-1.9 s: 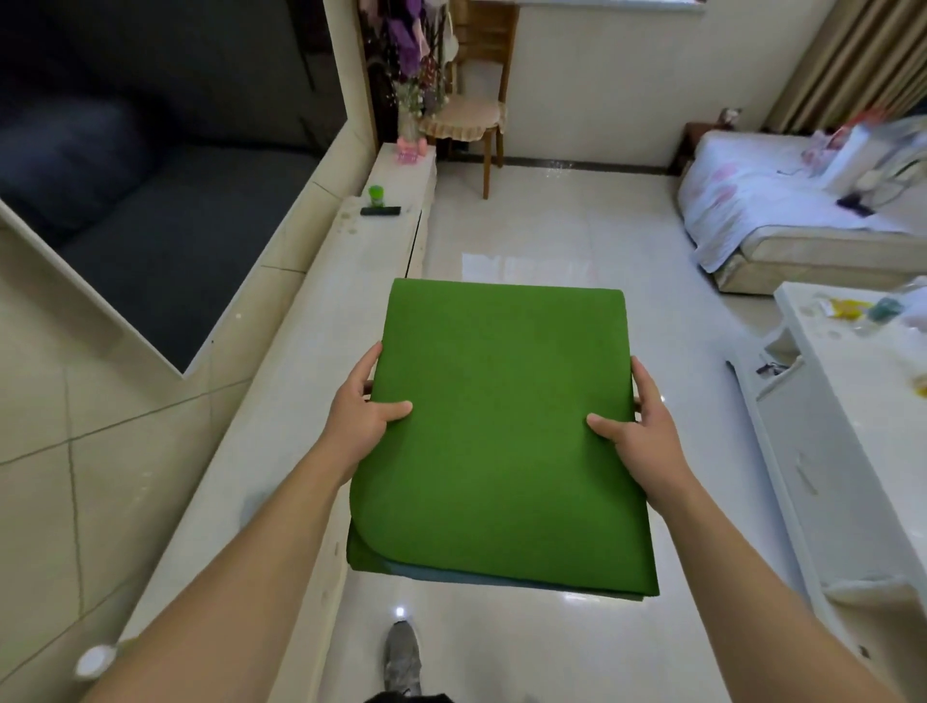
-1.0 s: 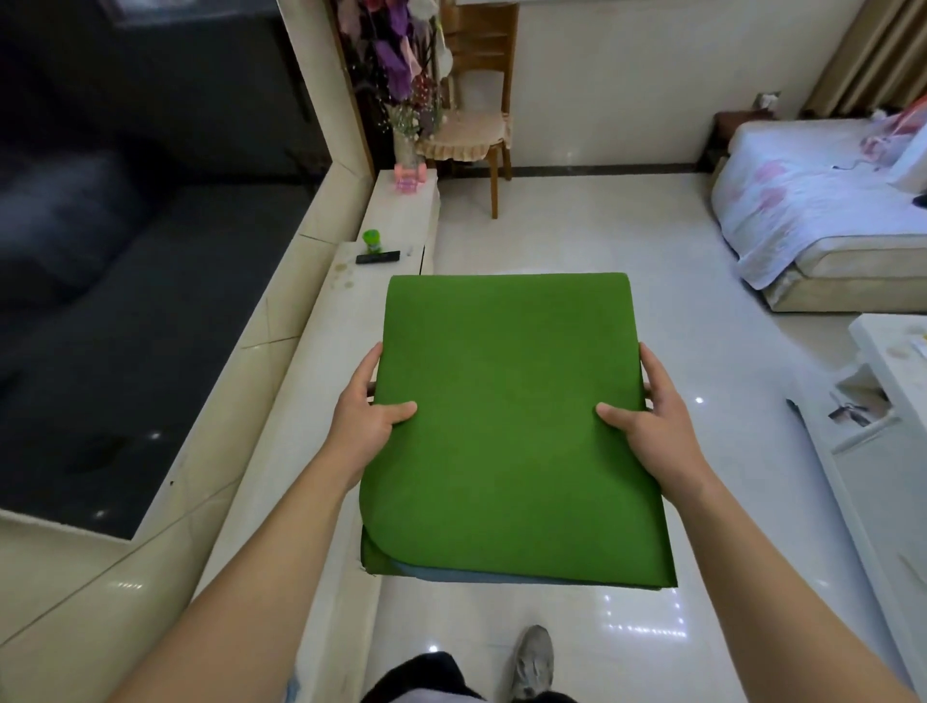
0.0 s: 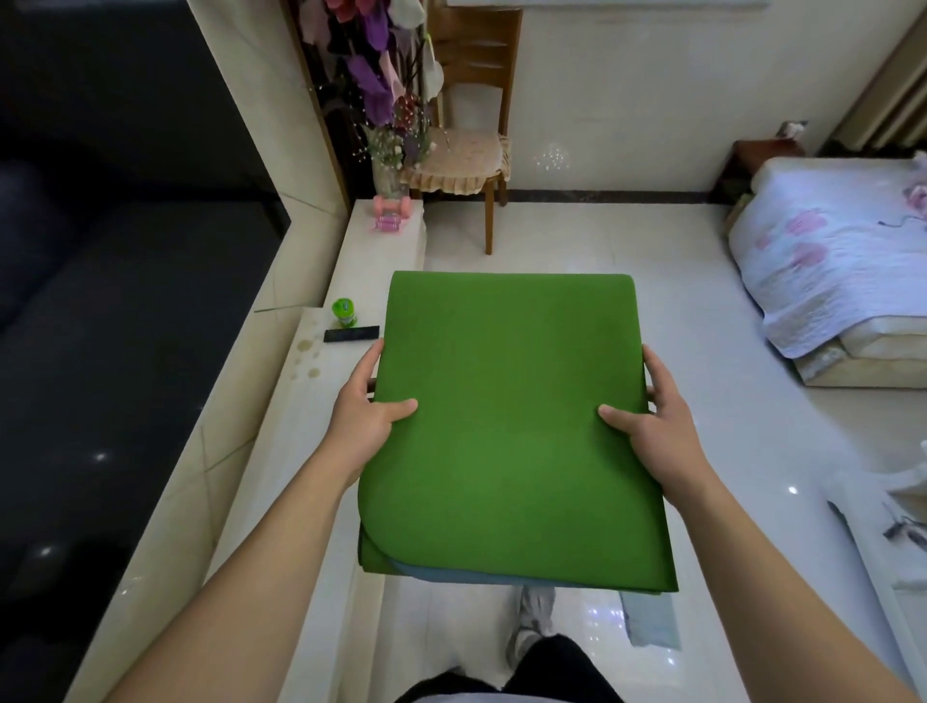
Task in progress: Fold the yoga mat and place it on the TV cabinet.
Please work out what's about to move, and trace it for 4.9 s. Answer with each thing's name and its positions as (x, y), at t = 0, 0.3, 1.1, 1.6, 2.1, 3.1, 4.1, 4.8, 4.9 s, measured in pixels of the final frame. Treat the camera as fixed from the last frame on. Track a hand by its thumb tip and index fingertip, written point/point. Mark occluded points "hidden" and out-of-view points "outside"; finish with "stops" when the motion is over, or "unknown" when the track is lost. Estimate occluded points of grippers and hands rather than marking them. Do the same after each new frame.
folded green yoga mat: (514, 425) (519, 341) (482, 220) (462, 185) (431, 181) (382, 265) (377, 290) stops
left hand: (412, 402)/(386, 336) (440, 311)/(415, 258) (421, 186)/(402, 150) (411, 150)/(395, 122) (386, 149)/(370, 126) (345, 243)/(335, 228) (339, 269)/(331, 253) (343, 275)/(333, 261) (344, 274)/(333, 261)
right hand: (604, 409)/(640, 343) (595, 309)/(621, 255) (533, 179)/(552, 142) (505, 145)/(517, 114) (466, 138)/(475, 116) (406, 232)/(416, 216) (397, 263)/(409, 247) stops

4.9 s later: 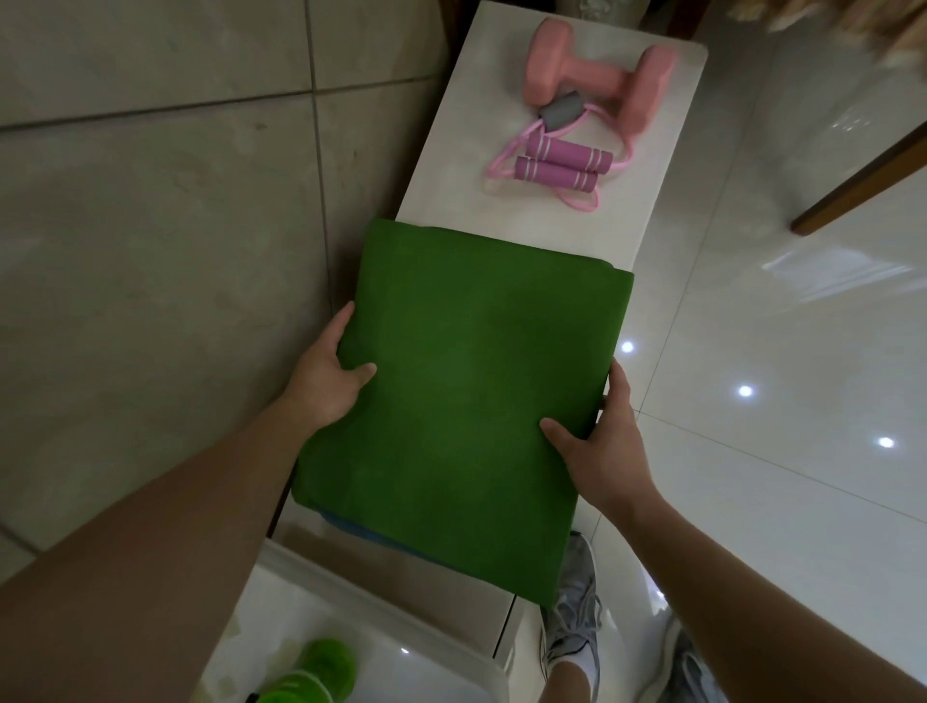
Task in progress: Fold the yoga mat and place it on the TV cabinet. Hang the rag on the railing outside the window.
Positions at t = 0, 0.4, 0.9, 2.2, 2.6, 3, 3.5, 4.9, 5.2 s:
folded green yoga mat: (468, 401) (461, 399) (461, 277) stops
left hand: (374, 365)/(353, 299) (378, 366)/(351, 300) (402, 374)/(354, 306) unknown
right hand: (542, 418)/(601, 352) (546, 420)/(608, 355) (590, 439)/(667, 356) unknown

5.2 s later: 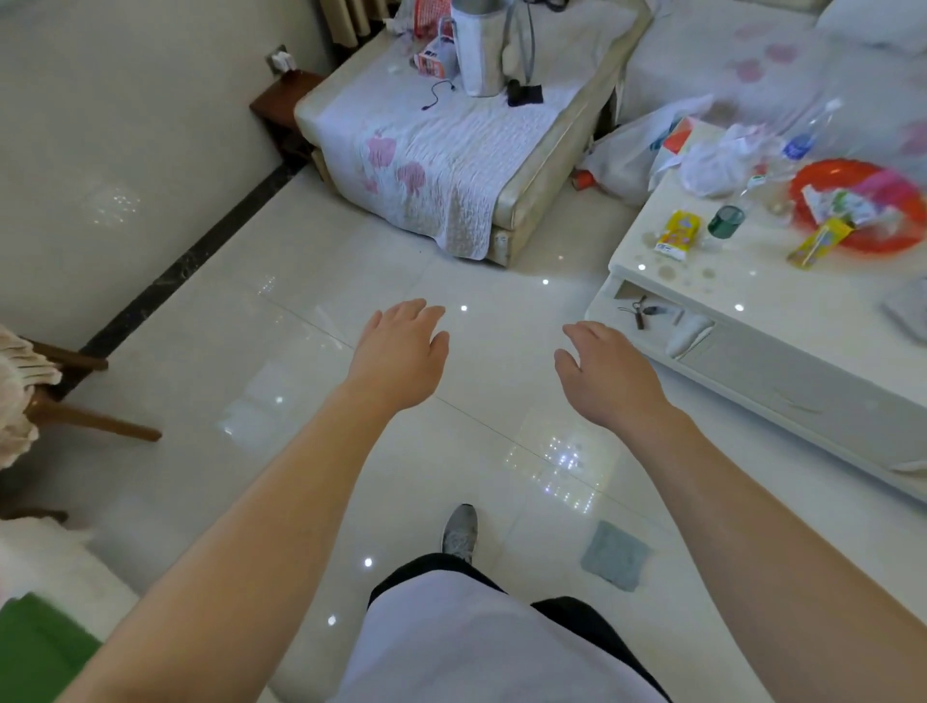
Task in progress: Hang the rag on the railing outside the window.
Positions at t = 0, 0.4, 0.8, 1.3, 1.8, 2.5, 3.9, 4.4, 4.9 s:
left hand: (440, 331)/(437, 304) (532, 447)/(512, 410) (587, 500)/(566, 459) (614, 512)/(589, 470) (754, 531)/(712, 493) (651, 532)/(630, 512) (614, 544)/(605, 532) (626, 564)/(610, 543) (614, 558)/(610, 549)
right hand: (565, 348)/(567, 324) (671, 431)/(658, 401) (725, 480)/(710, 454) (768, 490)/(751, 461) (882, 488)/(852, 465) (723, 496)/(712, 481) (642, 511)/(638, 504) (645, 515)/(641, 509) (647, 514)/(645, 509)

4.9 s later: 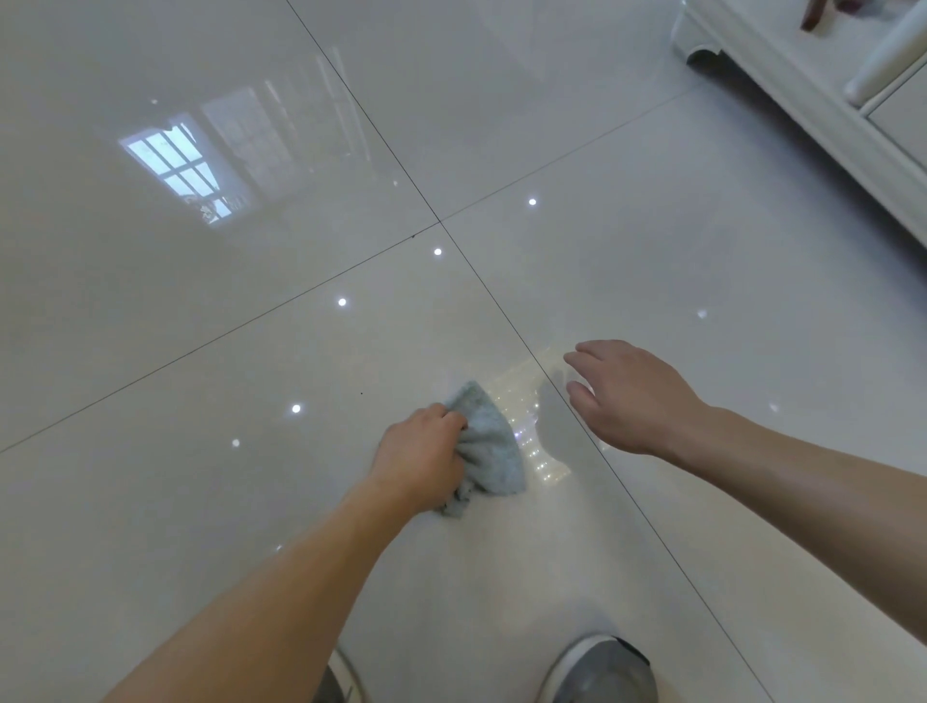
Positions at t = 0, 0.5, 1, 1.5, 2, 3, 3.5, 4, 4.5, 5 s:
gray-blue rag: (481, 446) (474, 400) (417, 323) (135, 50) hidden hidden hidden hidden hidden hidden
left hand: (450, 446)/(459, 432) (433, 403)/(447, 389) (381, 346)/(403, 324) (100, 153)/(192, 126) unknown
right hand: (579, 379)/(583, 377) (570, 362)/(571, 357) (548, 304)/(544, 284) (569, 118)/(564, 127) unknown

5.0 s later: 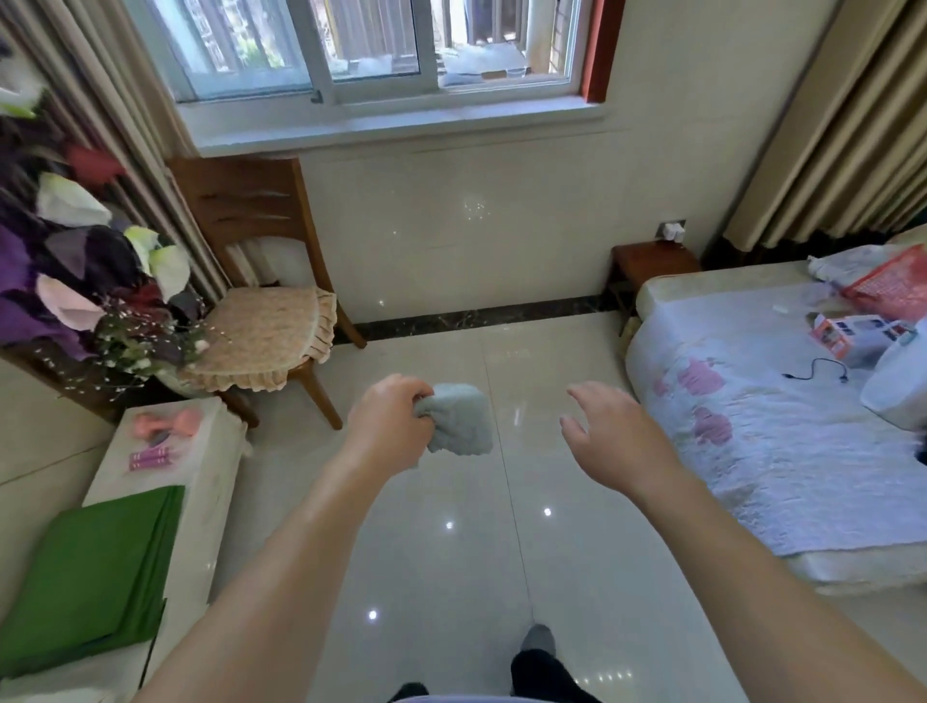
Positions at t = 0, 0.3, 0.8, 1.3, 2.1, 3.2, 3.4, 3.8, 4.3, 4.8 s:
gray-blue rag: (456, 419) (461, 332) (446, 234) (483, 164) (488, 81) (493, 23) (492, 0) outside outside outside
left hand: (424, 413)/(434, 401) (430, 332)/(439, 319) (421, 235)/(433, 227) (459, 165)/(470, 159) (471, 82)/(478, 77) (479, 20)/(484, 17) outside outside outside outside
right hand: (570, 414)/(572, 392) (561, 317)/(562, 299) (525, 220)/(529, 210) (544, 159)/(546, 159) (537, 78)/(540, 77) (526, 15)/(525, 18) outside outside outside outside

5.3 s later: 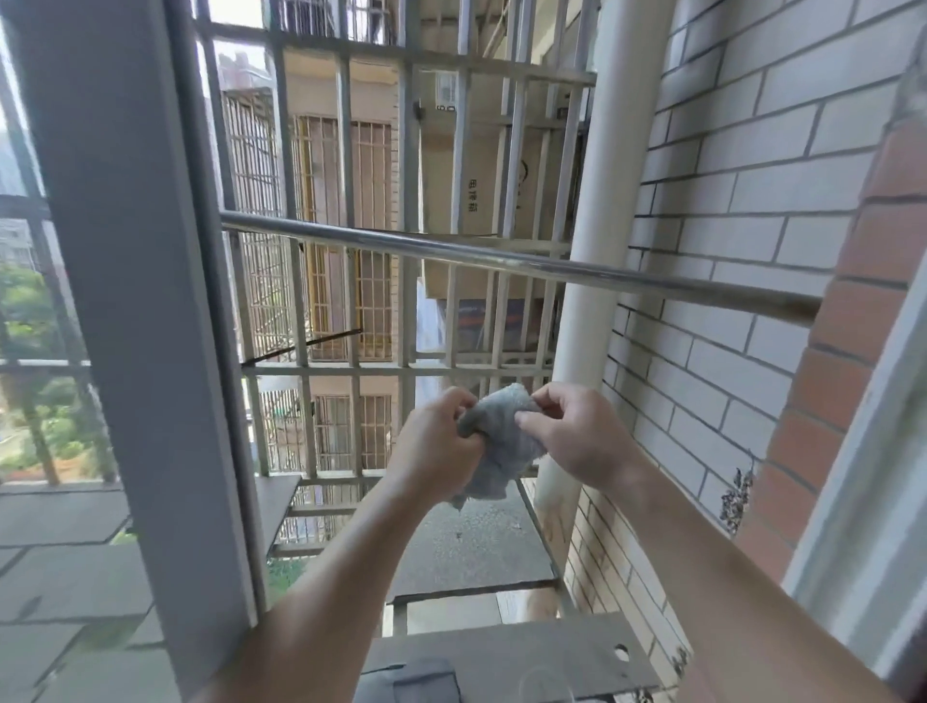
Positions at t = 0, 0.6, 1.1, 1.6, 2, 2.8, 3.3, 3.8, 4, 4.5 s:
gray-blue rag: (498, 439) (566, 467) (566, 466) (565, 474) (559, 463) (556, 503) (541, 479) (547, 436) (547, 415) (553, 353)
left hand: (472, 431)/(485, 413) (579, 464)/(566, 432) (565, 422)/(578, 428) (546, 433)/(561, 443) (497, 417)/(521, 409) (481, 390)/(497, 390) (469, 373)/(475, 377) (472, 323)/(482, 323) (472, 311)/(484, 306) (486, 245)/(493, 237)
right hand: (521, 416)/(527, 427) (566, 403)/(563, 419) (572, 425)/(561, 423) (579, 434)/(559, 421) (602, 428)/(592, 413) (599, 412)/(589, 411) (606, 402)/(600, 409) (622, 344)/(617, 353) (630, 326)/(622, 334) (645, 252)/(632, 255)

